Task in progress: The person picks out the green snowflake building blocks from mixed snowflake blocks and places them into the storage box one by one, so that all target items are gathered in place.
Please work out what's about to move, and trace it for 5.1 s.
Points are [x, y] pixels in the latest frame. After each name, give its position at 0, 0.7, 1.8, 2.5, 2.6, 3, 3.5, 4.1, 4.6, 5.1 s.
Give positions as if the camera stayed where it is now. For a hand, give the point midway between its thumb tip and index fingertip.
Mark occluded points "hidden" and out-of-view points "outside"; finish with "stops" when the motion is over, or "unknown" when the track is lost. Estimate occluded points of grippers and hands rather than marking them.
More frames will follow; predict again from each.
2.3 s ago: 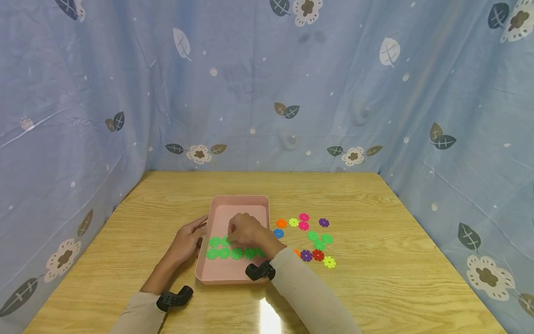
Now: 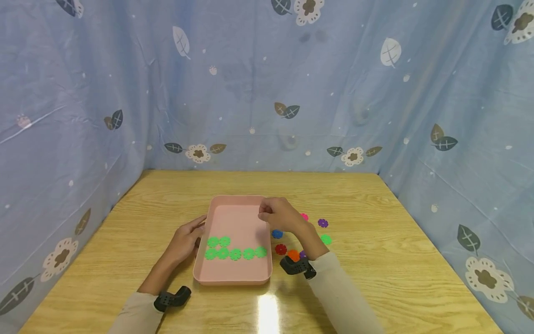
green snowflake block: [312, 237] [312, 237] [312, 237] [311, 234] [311, 232] [313, 226] [310, 220] [296, 215] [279, 214] [266, 217]
right hand: [261, 217] [290, 221] [312, 238] [313, 236] [313, 234] [314, 232] [312, 220] [297, 214] [280, 213] [267, 215]

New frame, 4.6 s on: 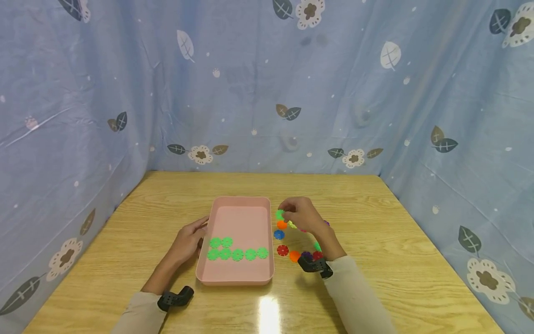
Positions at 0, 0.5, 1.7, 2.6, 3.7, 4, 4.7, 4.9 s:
green snowflake block: [280, 214] [268, 217] [244, 228] [240, 239] [238, 243] stops
right hand: [282, 213] [269, 215] [245, 227] [241, 238] [240, 243] [240, 242] [242, 237] [245, 234]

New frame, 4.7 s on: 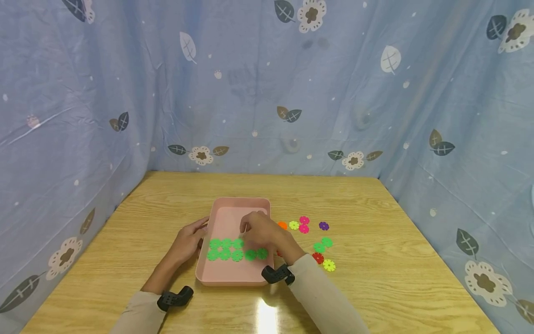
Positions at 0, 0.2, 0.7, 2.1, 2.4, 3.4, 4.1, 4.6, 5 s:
green snowflake block: [319, 248] [319, 248] [319, 248] [319, 248] [319, 248] [319, 248] [319, 248] [311, 243] [309, 240]
right hand: [242, 237] [245, 235] [257, 226] [309, 232] [320, 234] [326, 242] [324, 240] stops

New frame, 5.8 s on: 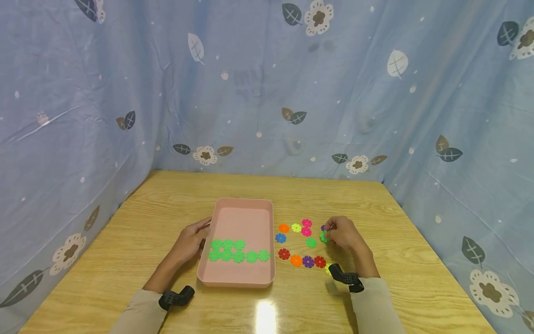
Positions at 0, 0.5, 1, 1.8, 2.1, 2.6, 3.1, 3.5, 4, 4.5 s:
green snowflake block: [324, 237] [314, 227] [300, 221] [286, 220] [281, 221] [272, 224] [262, 229] [257, 235] [254, 241] [252, 243]
right hand: [327, 235] [316, 226] [303, 220] [287, 219] [283, 219] [273, 222] [264, 227] [258, 233] [254, 239] [253, 241]

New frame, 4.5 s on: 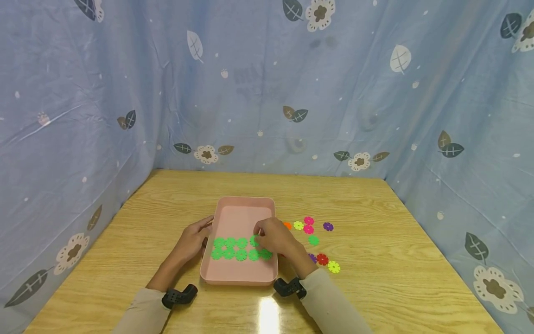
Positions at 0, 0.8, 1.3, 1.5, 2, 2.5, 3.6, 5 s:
right hand: [255, 239] [257, 239] [256, 241] [256, 241] [256, 241] [259, 235] [301, 227] [316, 239]

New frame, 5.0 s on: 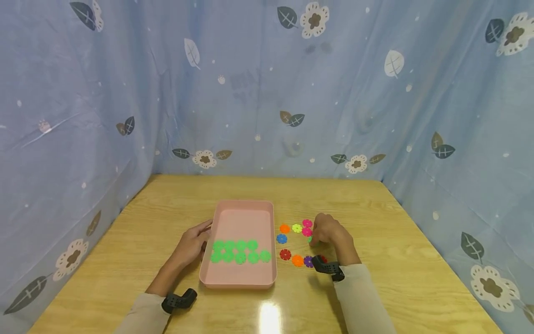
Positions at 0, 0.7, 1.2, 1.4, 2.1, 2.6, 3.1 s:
green snowflake block: [312, 241] [304, 230] [288, 222] [283, 224] [272, 225] [267, 237] [266, 244]
right hand: [314, 241] [308, 230] [289, 222] [285, 222] [273, 224] [268, 235] [266, 242]

